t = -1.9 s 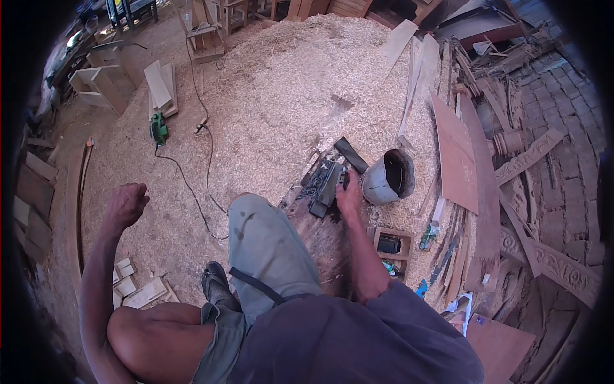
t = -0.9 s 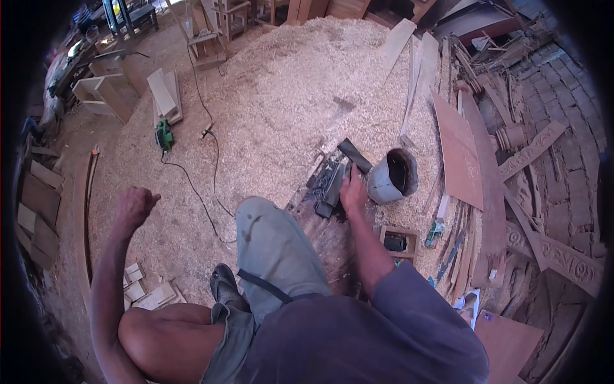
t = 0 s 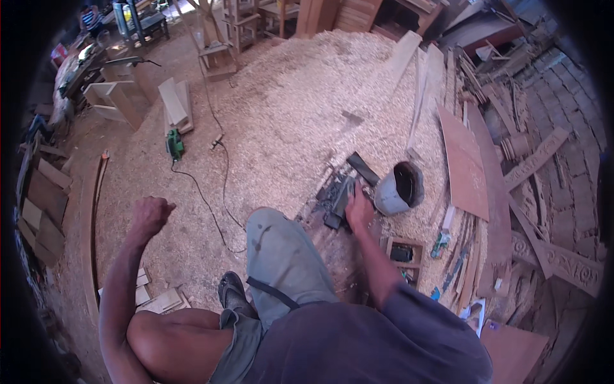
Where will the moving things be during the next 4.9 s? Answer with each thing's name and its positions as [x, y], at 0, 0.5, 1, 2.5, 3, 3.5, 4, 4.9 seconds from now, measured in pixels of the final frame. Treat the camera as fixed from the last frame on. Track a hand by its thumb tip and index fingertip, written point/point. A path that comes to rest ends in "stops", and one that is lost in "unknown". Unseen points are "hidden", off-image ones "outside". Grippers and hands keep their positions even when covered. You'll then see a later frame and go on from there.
right hand: [351, 195]/[358, 182] [351, 190]/[360, 176] [350, 201]/[357, 186] [353, 189]/[361, 174] [353, 189]/[361, 175] [349, 196]/[357, 184] [357, 184]/[365, 172] [350, 199]/[358, 187]

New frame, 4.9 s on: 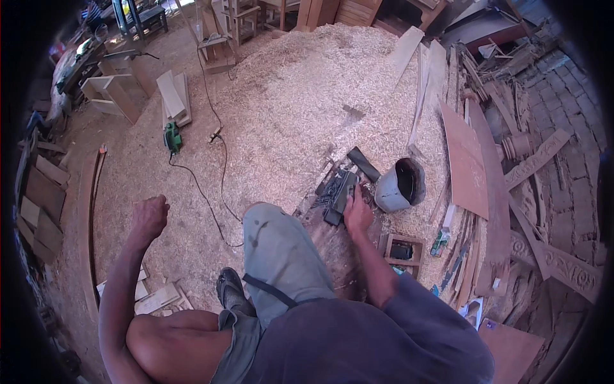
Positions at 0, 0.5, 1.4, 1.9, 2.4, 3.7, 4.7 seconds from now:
small metal blade: [352, 192] [356, 172] [354, 191] [357, 177] [358, 172] [355, 175] [348, 188]
right hand: [350, 192]/[359, 179] [354, 177]/[363, 164] [351, 193]/[361, 180] [355, 181]/[363, 169] [355, 179]/[364, 165] [354, 180]/[360, 166] [347, 193]/[354, 179]

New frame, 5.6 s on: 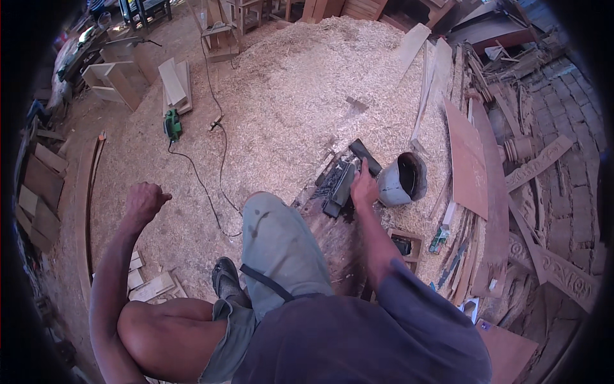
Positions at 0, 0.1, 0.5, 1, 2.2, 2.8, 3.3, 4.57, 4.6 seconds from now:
small metal blade: [359, 166] [355, 177] [353, 184] [353, 180] [359, 169] [354, 181] [360, 167] [353, 180] [357, 175]
left hand: [168, 197]/[155, 202] [170, 199]/[159, 202] [159, 201]/[158, 195] [161, 201]/[154, 204] [170, 199]/[156, 201] [167, 201]/[159, 200] [169, 203]/[160, 202] [170, 223]/[160, 223] [168, 223]/[159, 223]
right hand: [356, 175]/[365, 160] [352, 183]/[361, 168] [349, 190]/[359, 175] [351, 186]/[360, 172] [356, 178]/[366, 164] [352, 185]/[361, 170] [358, 172]/[367, 159] [353, 181]/[362, 166] [354, 180]/[362, 165]

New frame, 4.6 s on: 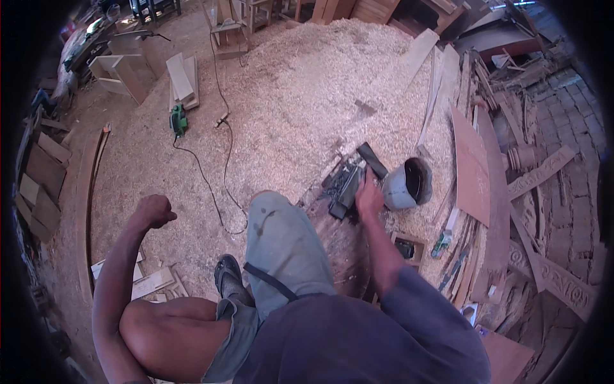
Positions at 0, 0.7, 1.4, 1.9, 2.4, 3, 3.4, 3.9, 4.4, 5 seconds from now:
small metal blade: [364, 176] [358, 187] [358, 188] [368, 171] [360, 187] [368, 168] [365, 172] [359, 187] [364, 170] [358, 190]
left hand: [173, 217]/[163, 217] [175, 218]/[167, 216] [172, 221]/[165, 218] [169, 219]/[160, 215] [173, 215]/[167, 212] [170, 205]/[167, 203] [168, 217]/[165, 215] [169, 220]/[166, 217] [169, 221]/[164, 217] [175, 222]/[168, 219]
right hand: [361, 181]/[369, 167] [357, 192]/[363, 179] [356, 192]/[364, 179] [365, 178]/[374, 165] [358, 190]/[367, 177] [365, 176]/[374, 163] [363, 178]/[372, 165] [356, 190]/[365, 177] [361, 176]/[370, 164] [357, 193]/[365, 181]

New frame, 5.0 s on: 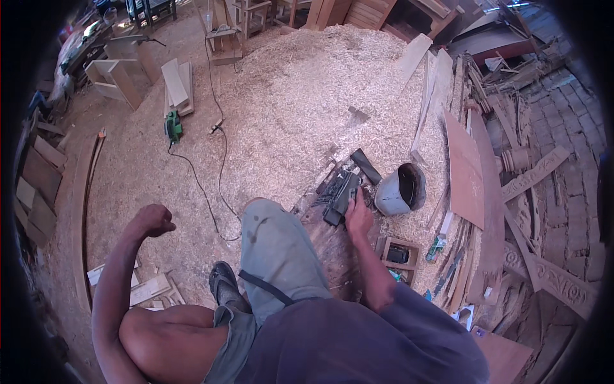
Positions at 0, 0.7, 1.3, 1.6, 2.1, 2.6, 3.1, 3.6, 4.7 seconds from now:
small metal blade: [354, 195] [357, 197] [365, 181] [373, 175] [365, 180] [357, 177] [366, 170] [364, 193] [353, 197]
left hand: [172, 228]/[165, 225] [173, 223]/[166, 221] [177, 216]/[173, 214] [186, 202]/[183, 199] [193, 176]/[191, 173] [183, 191]/[180, 188] [179, 198]/[176, 194] [185, 199]/[178, 199] [175, 216]/[168, 213]
right hand: [353, 197]/[361, 185] [354, 199]/[363, 187] [363, 183]/[372, 169] [369, 174]/[377, 160] [362, 180]/[369, 167] [357, 180]/[363, 166] [364, 176]/[371, 163] [359, 194]/[369, 182] [351, 200]/[357, 189]

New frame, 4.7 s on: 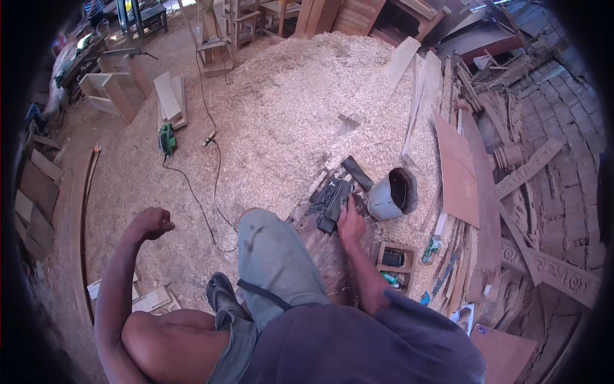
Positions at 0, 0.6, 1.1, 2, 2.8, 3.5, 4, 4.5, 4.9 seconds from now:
small metal blade: [345, 204] [351, 193] [346, 200] [353, 186] [350, 200] [350, 199] [353, 196] [352, 187] [350, 196]
left hand: [171, 228]/[164, 226] [170, 228]/[163, 225] [167, 230]/[161, 227] [166, 229]/[159, 226] [171, 232]/[165, 229] [164, 247]/[157, 245] [172, 231]/[162, 230] [162, 240]/[152, 239] [171, 236]/[161, 236]
right hand: [343, 207]/[350, 196] [350, 195]/[357, 184] [343, 203]/[352, 192] [350, 191]/[359, 179] [348, 198]/[356, 186] [347, 202]/[355, 189] [350, 199]/[358, 187] [349, 193]/[357, 182] [348, 198]/[356, 186]

